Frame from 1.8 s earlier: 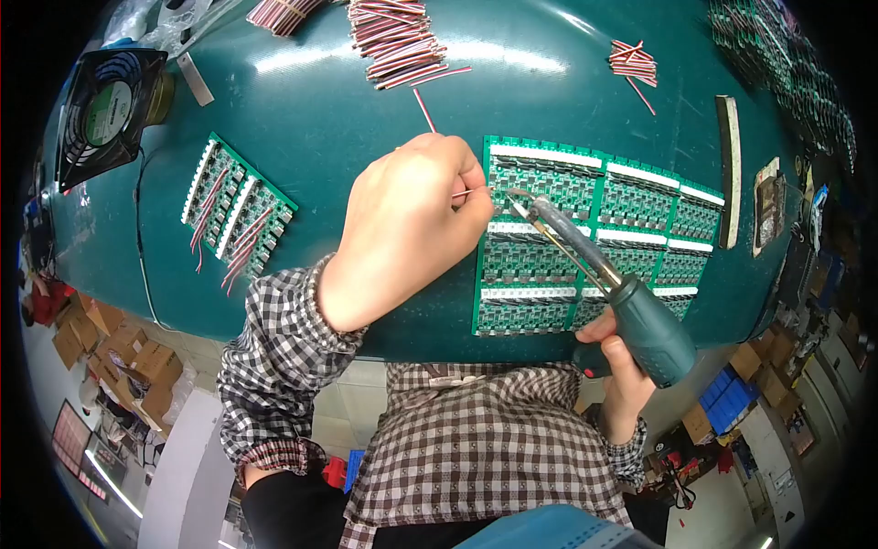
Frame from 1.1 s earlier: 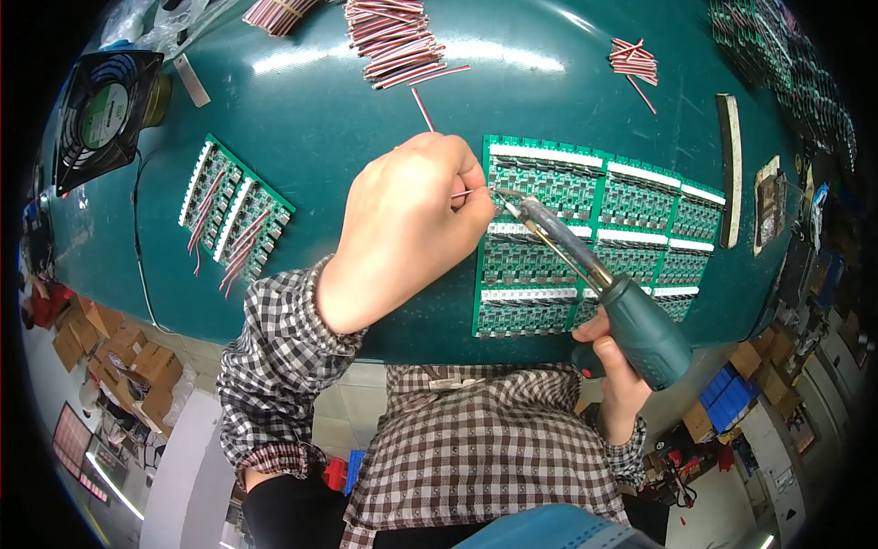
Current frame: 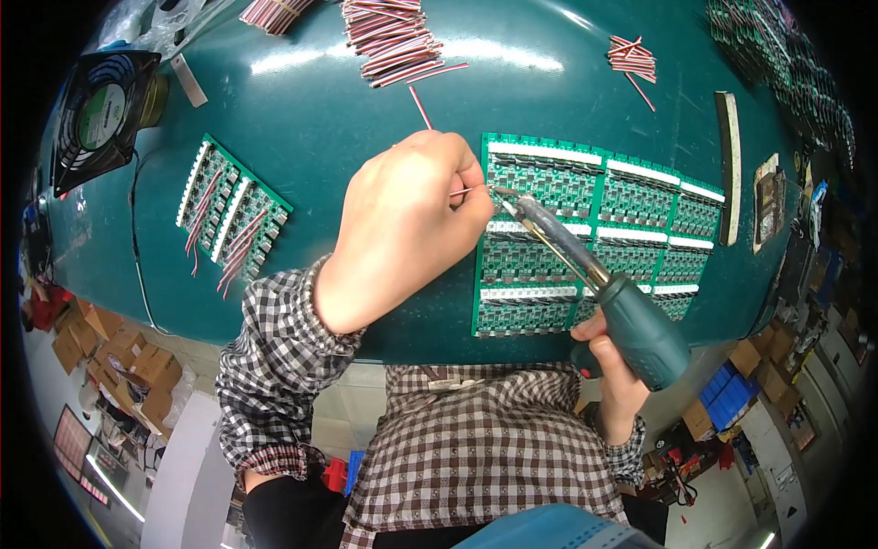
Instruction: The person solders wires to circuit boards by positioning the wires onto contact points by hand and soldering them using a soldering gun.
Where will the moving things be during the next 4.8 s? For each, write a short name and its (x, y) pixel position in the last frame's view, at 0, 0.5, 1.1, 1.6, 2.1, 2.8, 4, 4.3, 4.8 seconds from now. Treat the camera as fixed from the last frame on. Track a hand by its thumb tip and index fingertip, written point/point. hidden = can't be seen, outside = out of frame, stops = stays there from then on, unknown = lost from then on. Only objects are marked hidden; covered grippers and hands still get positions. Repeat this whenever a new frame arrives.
green soldering gun: (624, 305) (633, 305) (658, 307) (673, 300) (679, 273) (681, 278) (716, 285) (722, 273) (722, 275)
green circuit board panel: (535, 236) (535, 236) (535, 236) (535, 236) (537, 235) (537, 234) (470, 289) (518, 291) (518, 291)
short red, white and black wire: (464, 192) (463, 192) (460, 191) (478, 189) (464, 194) (483, 193) (391, 347) (440, 375) (445, 375)
left hand: (468, 189)/(459, 185) (469, 189)/(460, 184) (467, 200)/(457, 193) (450, 231)/(488, 199) (456, 232)/(495, 200) (449, 238)/(495, 203) (386, 279)/(387, 239) (405, 308)/(406, 260) (408, 310)/(406, 259)
right hand: (584, 341)/(593, 319) (590, 345)/(599, 320) (629, 348)/(619, 324) (655, 336)/(639, 299) (676, 302)/(645, 274) (684, 304)/(647, 279) (732, 298)/(711, 276) (734, 294)/(711, 271) (734, 291)/(711, 269)

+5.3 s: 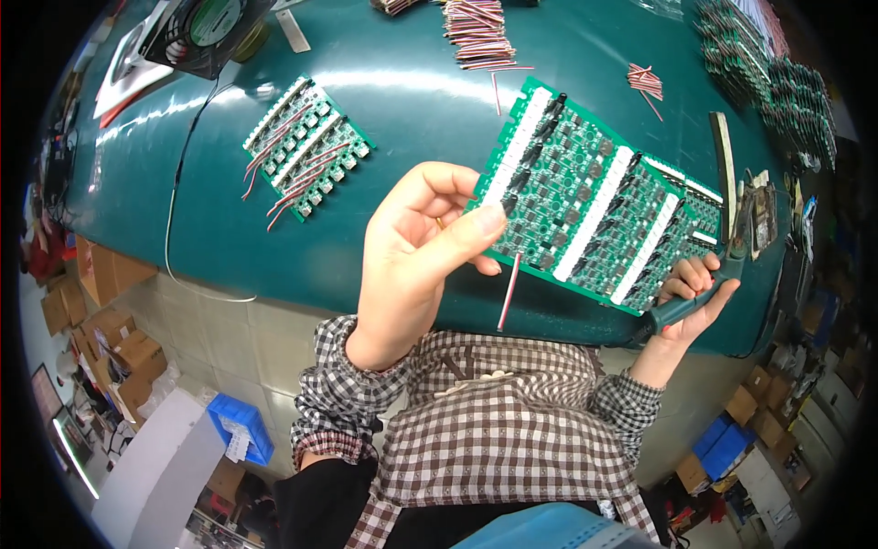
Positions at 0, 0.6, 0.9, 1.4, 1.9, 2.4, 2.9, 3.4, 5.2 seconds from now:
green soldering gun: (724, 272) (720, 286) (721, 278) (739, 284) (747, 331) (741, 320) (740, 318) (737, 318) hidden
green circuit board panel: (583, 203) (540, 214) (541, 215) (533, 215) (569, 207) (637, 221) (641, 223) hidden hidden
short red, white and black wire: (509, 291) (475, 161) (472, 180) (465, 220) (456, 274) (568, 324) (578, 321) hidden hidden
left hand: (492, 211)/(487, 187) (519, 134)/(514, 128) (519, 133)/(519, 115) (533, 128)/(531, 109) (490, 150)/(482, 130) (576, 203)/(555, 166) (586, 202)/(569, 175) unknown
right hand: (736, 285)/(714, 266) (728, 296)/(705, 274) (726, 294)/(701, 273) (744, 298)/(720, 276) (752, 339)/(746, 318) (746, 331)/(737, 311) stops

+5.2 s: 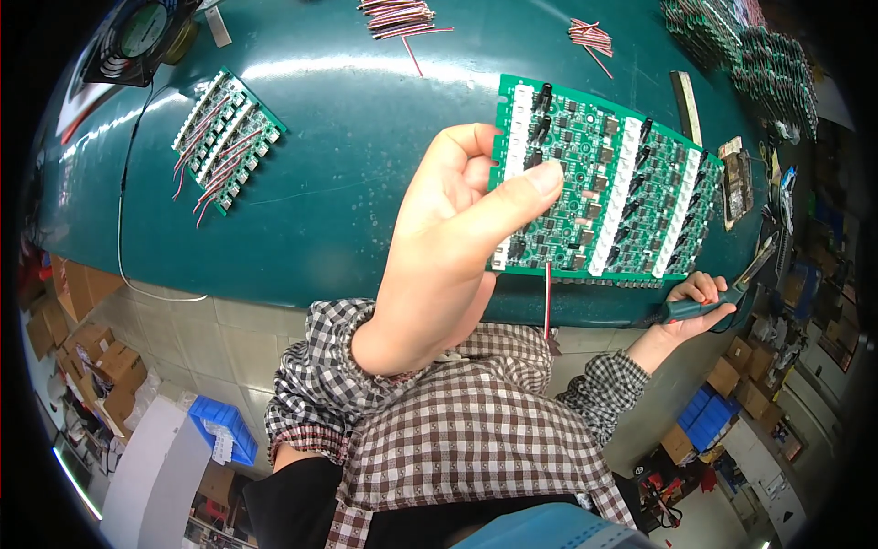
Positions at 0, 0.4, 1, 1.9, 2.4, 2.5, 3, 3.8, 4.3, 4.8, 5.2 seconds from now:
green circuit board panel: hidden hidden (591, 189) (497, 199) (496, 184) (497, 185) stops
short red, white and black wire: hidden hidden (526, 292) (470, 176) (445, 129) stops

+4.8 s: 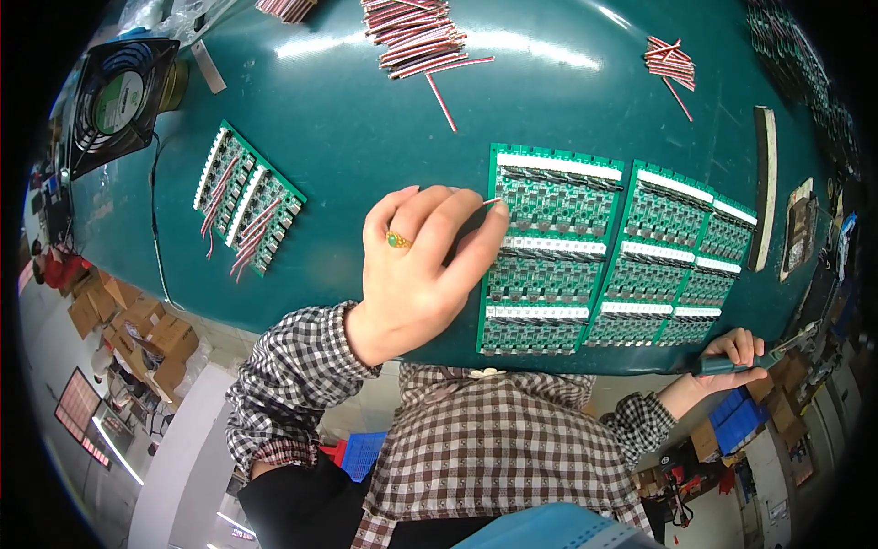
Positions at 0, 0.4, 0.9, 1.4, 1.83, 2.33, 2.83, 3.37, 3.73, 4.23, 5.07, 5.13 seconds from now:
green soldering gun: (761, 360) (760, 360) (763, 363) (764, 357) (765, 351) (766, 351) (767, 350) (761, 350) (759, 348) (757, 350) (788, 327) (782, 327)
green circuit board panel: (549, 253) (549, 252) (553, 256) (505, 272) (615, 323) (623, 333) (629, 329) (520, 269) (548, 229) (546, 246) (543, 254) (543, 254)
short red, white and black wire: (488, 202) (488, 202) (450, 270) (406, 349) (543, 431) (539, 440) (542, 439) (418, 227) (440, 210) (465, 190) stops
left hand: (464, 240)/(499, 215) (461, 243)/(508, 213) (523, 183)/(545, 135) (418, 230)/(410, 192) (529, 329)/(515, 281) (532, 338)/(521, 288) (537, 334)/(528, 282) (517, 169)/(509, 156) (564, 142)/(544, 122) (595, 236)/(617, 151) (707, 199)/(712, 171) (705, 188)/(712, 164)

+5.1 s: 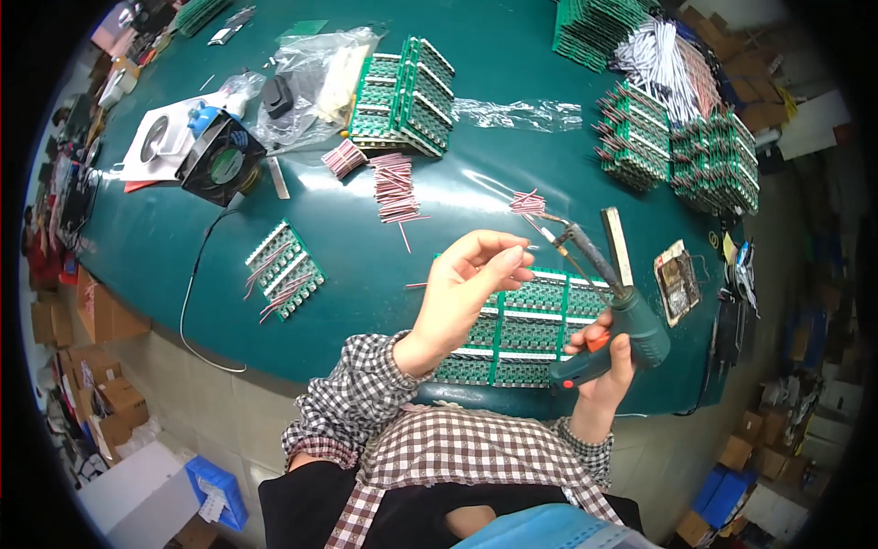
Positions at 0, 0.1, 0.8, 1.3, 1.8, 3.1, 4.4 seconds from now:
green soldering gun: (632, 318) (623, 318) (598, 324) (605, 321) (600, 323) (583, 340) (554, 345)
short red, white and black wire: (405, 237) (405, 237) (405, 237) hidden hidden (429, 286) (438, 285)
left hand: (513, 254)/(523, 245) (507, 249)/(518, 241) (475, 237)/(488, 238) (400, 240)/(389, 239) (369, 247)/(361, 247) (436, 285)/(434, 280) (439, 281)/(435, 280)
right hand: (625, 336)/(604, 316) (614, 339)/(596, 316) (583, 344)/(571, 321) (596, 334)/(583, 321) (588, 337)/(576, 324) (570, 355)/(566, 337) (533, 366)/(540, 345)

